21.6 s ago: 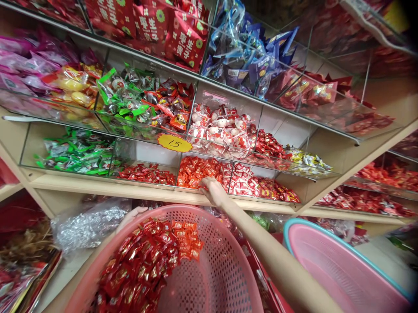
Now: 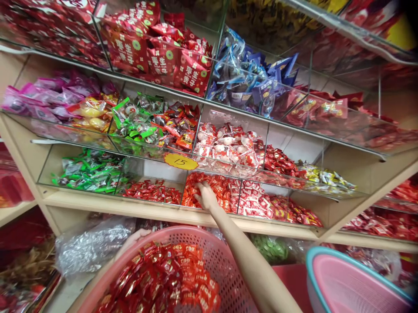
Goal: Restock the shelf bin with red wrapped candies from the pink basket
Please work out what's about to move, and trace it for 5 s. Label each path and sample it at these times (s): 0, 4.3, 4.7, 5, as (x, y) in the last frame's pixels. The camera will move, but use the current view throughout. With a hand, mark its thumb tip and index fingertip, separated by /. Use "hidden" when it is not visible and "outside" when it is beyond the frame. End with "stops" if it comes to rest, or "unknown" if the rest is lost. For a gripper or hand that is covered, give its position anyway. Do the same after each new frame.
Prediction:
pink perforated basket: (171, 280) hidden (172, 271) (174, 277)
right hand: (196, 195)/(193, 189) (211, 190)/(208, 191) (211, 196)/(205, 191) (211, 200)/(201, 193)

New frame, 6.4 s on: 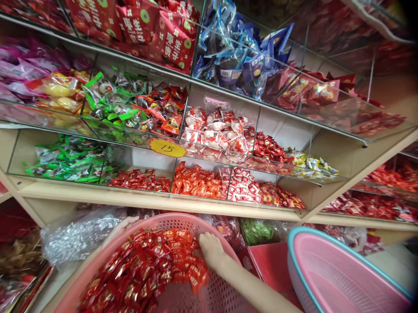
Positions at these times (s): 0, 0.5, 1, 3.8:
right hand: (199, 252)/(197, 244) (204, 190)/(207, 191) (209, 186)/(211, 184) (190, 261)/(196, 257)

